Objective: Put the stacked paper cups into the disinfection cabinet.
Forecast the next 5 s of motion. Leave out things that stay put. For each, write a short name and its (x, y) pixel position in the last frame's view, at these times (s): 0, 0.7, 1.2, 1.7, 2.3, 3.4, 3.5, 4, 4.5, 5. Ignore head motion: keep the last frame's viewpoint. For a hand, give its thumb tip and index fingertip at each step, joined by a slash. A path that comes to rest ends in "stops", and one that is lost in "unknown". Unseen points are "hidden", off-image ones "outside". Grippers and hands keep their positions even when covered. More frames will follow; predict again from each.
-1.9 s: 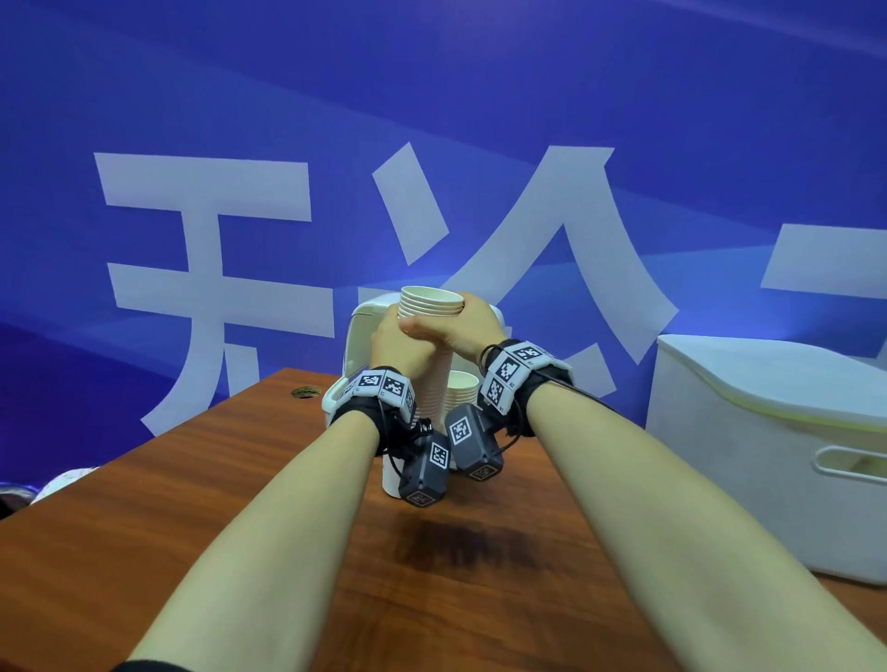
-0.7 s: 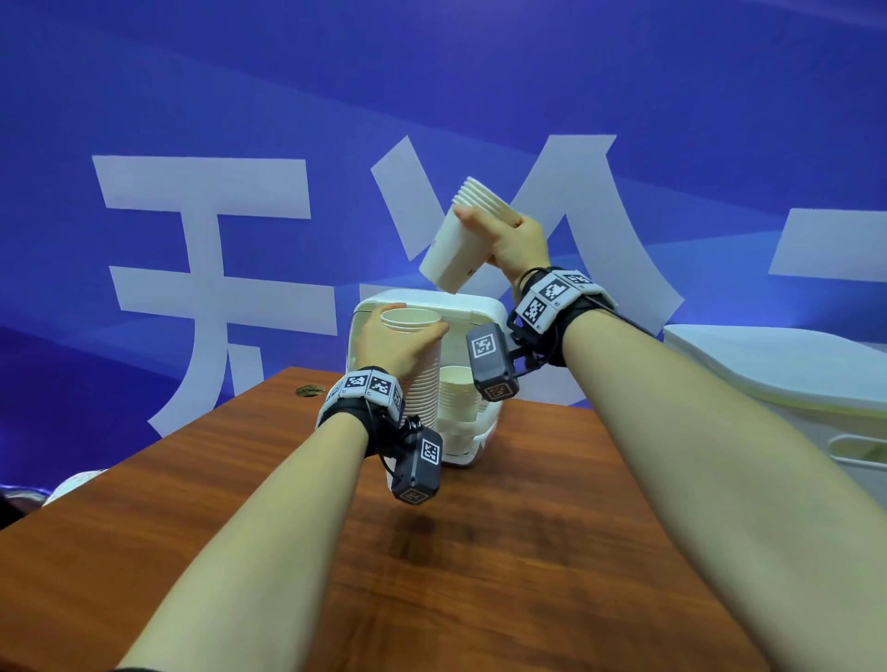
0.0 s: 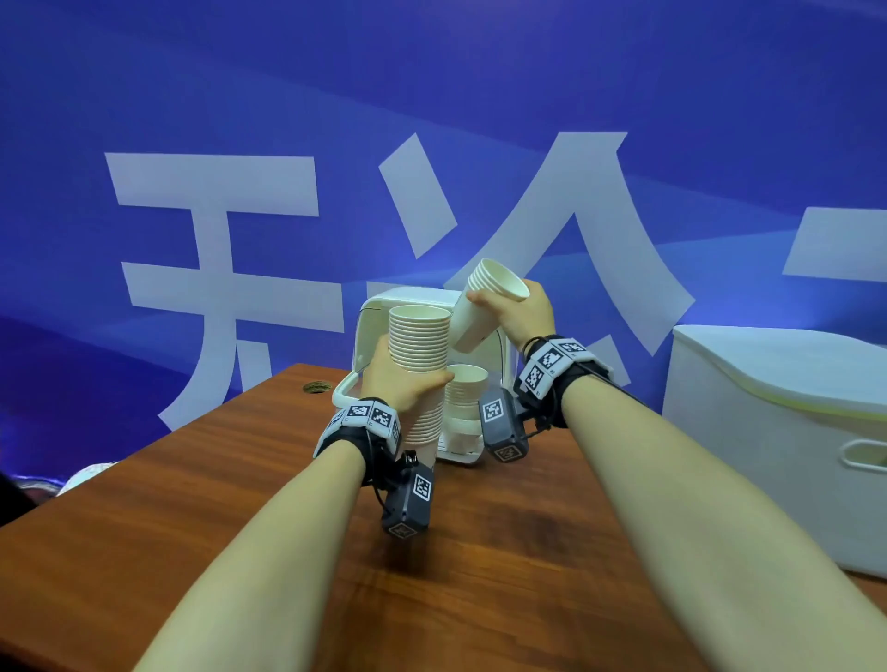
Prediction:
tall stack of white paper cups: (420, 374) (386, 368) (378, 368) (378, 368) (378, 368) (437, 387) (438, 387) (435, 408) (434, 399) (424, 408)
short stack of white paper cups: (484, 303) (435, 347) (420, 371) (419, 386) (419, 385) hidden hidden hidden hidden hidden
short stack of paper cups with HELLO print: hidden hidden hidden hidden hidden hidden hidden (432, 327) (459, 276) (498, 299)
left hand: (455, 373)/(426, 352) (420, 367)/(385, 342) (410, 370)/(376, 345) (407, 370)/(374, 347) (409, 370)/(376, 347) (467, 375)/(451, 365) (460, 358)/(451, 355) (457, 361)/(449, 344) (461, 364)/(419, 333) (464, 406)/(434, 377)
right hand: (468, 293)/(484, 290) (412, 351)/(451, 327) (394, 373)/(422, 360) (401, 379)/(436, 370) (416, 399)/(434, 374) (411, 361)/(419, 335) (409, 360)/(417, 333) (398, 340)/(413, 324) (441, 261)/(458, 253) (477, 284)/(499, 277)

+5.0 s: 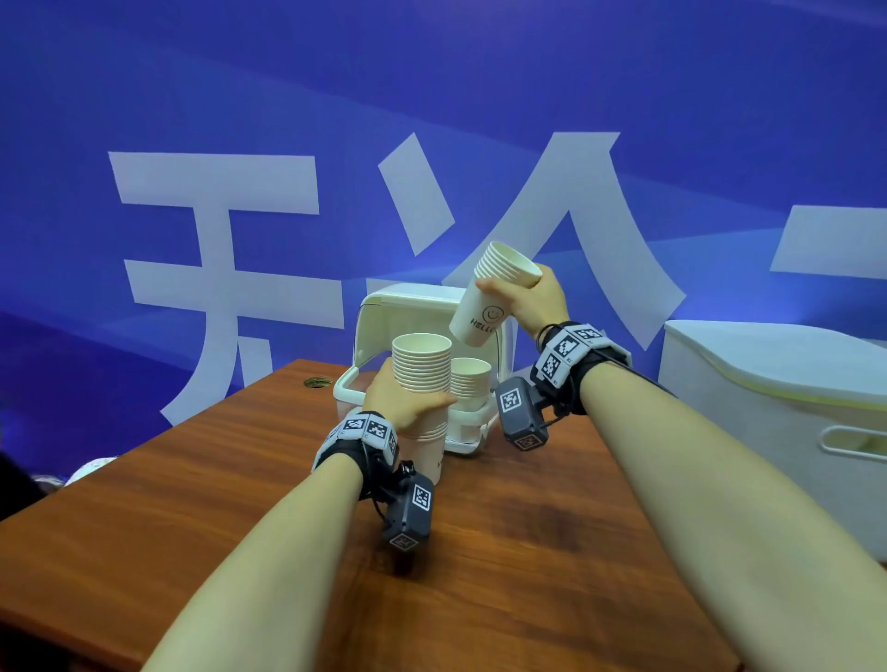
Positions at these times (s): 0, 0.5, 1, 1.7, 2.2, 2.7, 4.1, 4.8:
tall stack of white paper cups: (423, 399) (370, 388) (344, 383) (348, 381) (353, 383) (367, 386) (463, 371) (388, 279)
short stack of paper cups with HELLO print: (493, 294) (443, 315) (392, 321) (382, 357) (388, 364) hidden (373, 352) hidden
left hand: (461, 397)/(432, 369) (402, 377)/(355, 361) (364, 394)/(337, 396) (378, 377)/(340, 357) (382, 377)/(345, 357) (389, 385)/(356, 363) (493, 373)/(480, 353) (416, 281)/(418, 267)
right hand: (473, 279)/(495, 273) (434, 308)/(470, 289) (381, 329)/(419, 305) (373, 369)/(392, 350) (371, 377)/(396, 361) (399, 319)/(406, 320) (440, 344)/(461, 324) (354, 237)/(389, 238)

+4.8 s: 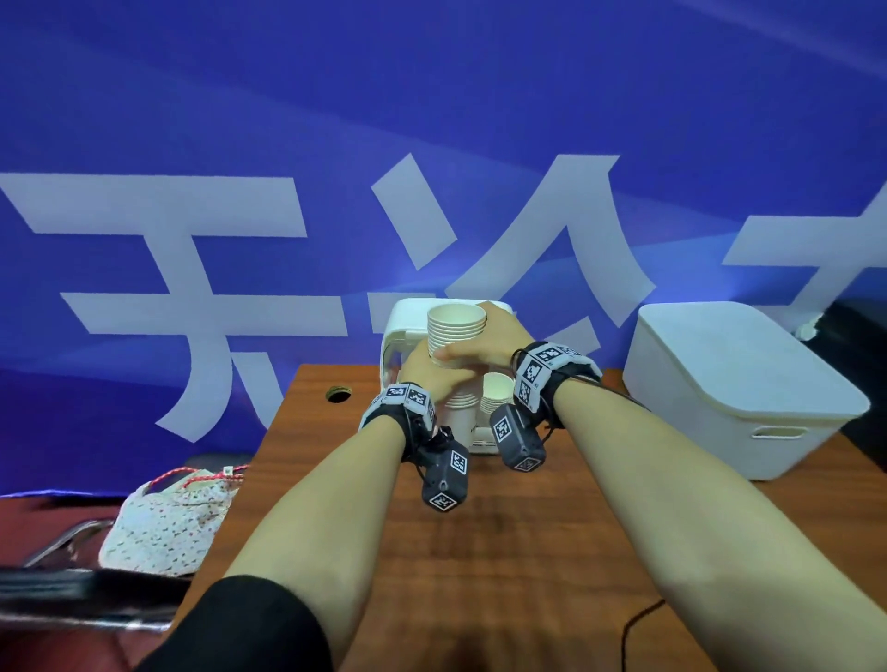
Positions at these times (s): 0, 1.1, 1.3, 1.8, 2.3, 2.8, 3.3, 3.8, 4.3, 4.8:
tall stack of white paper cups: (456, 377) (479, 355) (471, 375) (448, 384) (441, 376) (421, 385) (420, 392) (425, 393) (424, 386) (421, 380)
short stack of paper cups with % print: hidden hidden (494, 296) (509, 283) (497, 336) (482, 352) (477, 376) (474, 378) (470, 368) (461, 389)
left hand: (477, 372)/(470, 348) (505, 341)/(496, 329) (504, 344)/(480, 337) (467, 353)/(448, 339) (450, 338)/(428, 335) (433, 349)/(415, 344) (434, 362)/(414, 352) (441, 364)/(420, 355) (437, 360)/(415, 349) (433, 352)/(411, 344)
right hand: (431, 359)/(446, 333) (467, 324)/(485, 309) (478, 293)/(500, 294) (505, 279)/(531, 267) (484, 332)/(515, 325) (468, 354)/(497, 341) (466, 380)/(483, 366) (462, 384)/(484, 363) (458, 381)/(483, 348) (456, 407)/(479, 373)

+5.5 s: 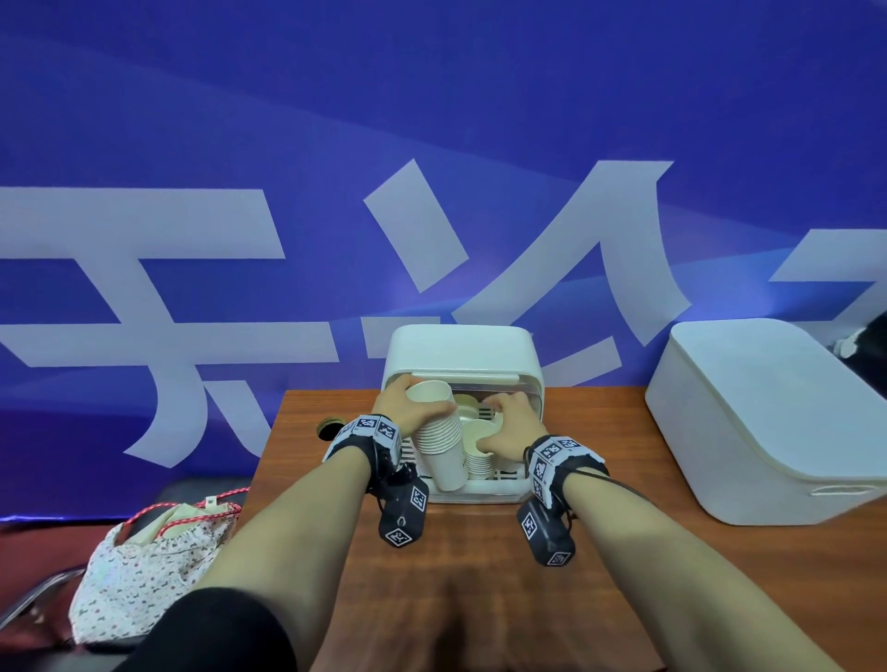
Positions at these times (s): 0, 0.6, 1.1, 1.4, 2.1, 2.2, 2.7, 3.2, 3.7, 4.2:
tall stack of white paper cups: (438, 435) (468, 441) (472, 442) (472, 448) (481, 448) (482, 448) (494, 462) (503, 440) (528, 440) (515, 433)
short stack of white paper cups: hidden hidden hidden hidden hidden hidden (453, 381) (434, 365) (397, 428) (395, 419)
left hand: (456, 405)/(428, 386) (485, 416)/(454, 383) (487, 402)/(455, 375) (490, 413)/(456, 378) (478, 402)/(460, 385) (477, 399)/(459, 384) (472, 372)/(436, 347) (440, 356)/(414, 327) (414, 435)/(378, 395) (411, 428)/(377, 389)
right hand: (479, 444)/(487, 402) (438, 445)/(446, 416) (446, 438)/(451, 417) (442, 432)/(447, 412) (451, 434)/(453, 410) (448, 429)/(452, 401) (460, 431)/(486, 402) (478, 438)/(489, 402) (512, 443)/(533, 416) (496, 438)/(521, 407)

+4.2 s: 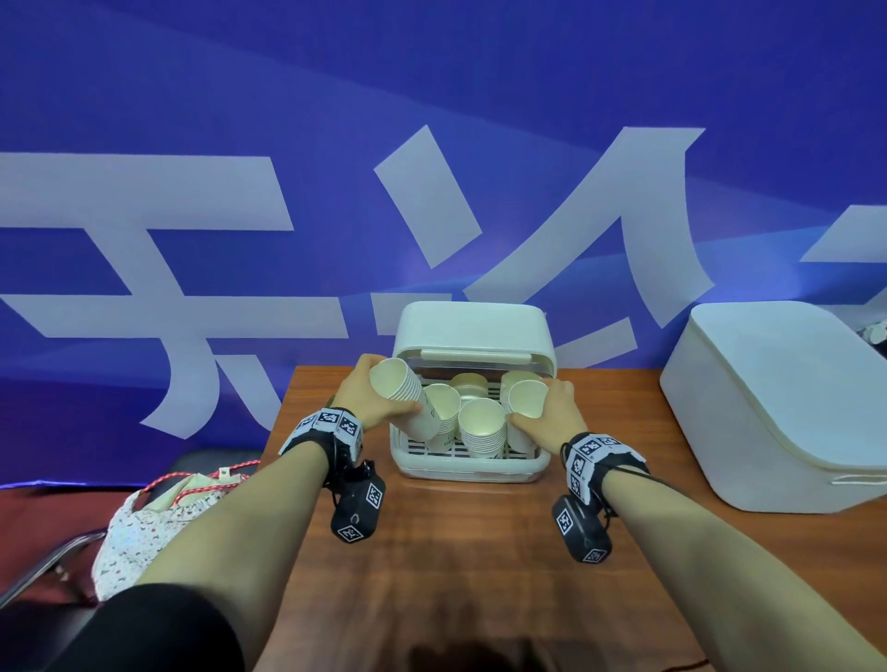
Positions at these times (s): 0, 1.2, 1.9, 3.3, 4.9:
short stack of white paper cups: (403, 396) (454, 386) (507, 398) (504, 391) (506, 387)
left hand: (420, 405)/(386, 366) (473, 398)/(445, 349) (453, 410)/(447, 419) (438, 384)/(435, 389) (471, 394)/(463, 385)
right hand: (505, 418)/(532, 387) (501, 430)/(533, 391) (493, 415)/(515, 373) (492, 408)/(511, 367) (488, 403)/(515, 366)

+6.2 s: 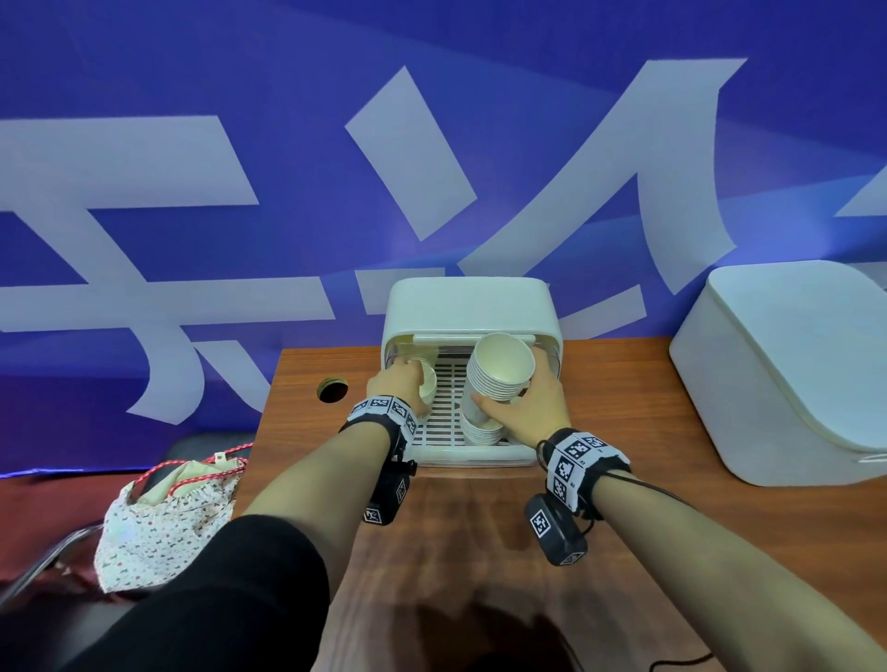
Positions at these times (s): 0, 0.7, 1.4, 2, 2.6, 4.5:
short stack of paper cups with % print: (480, 427) (476, 390) (470, 376) (465, 364) (465, 364) hidden
short stack of white paper cups: (496, 377) (540, 372) (506, 387) (480, 402) (466, 393) hidden
left hand: (427, 406)/(416, 380) (462, 407)/(455, 410) (443, 411)/(431, 388) (433, 392)/(448, 353) (422, 405)/(435, 365) unknown
right hand: (476, 396)/(514, 354) (518, 387)/(562, 350) (487, 413)/(512, 358) (466, 429)/(487, 382) (457, 413)/(487, 382) unknown

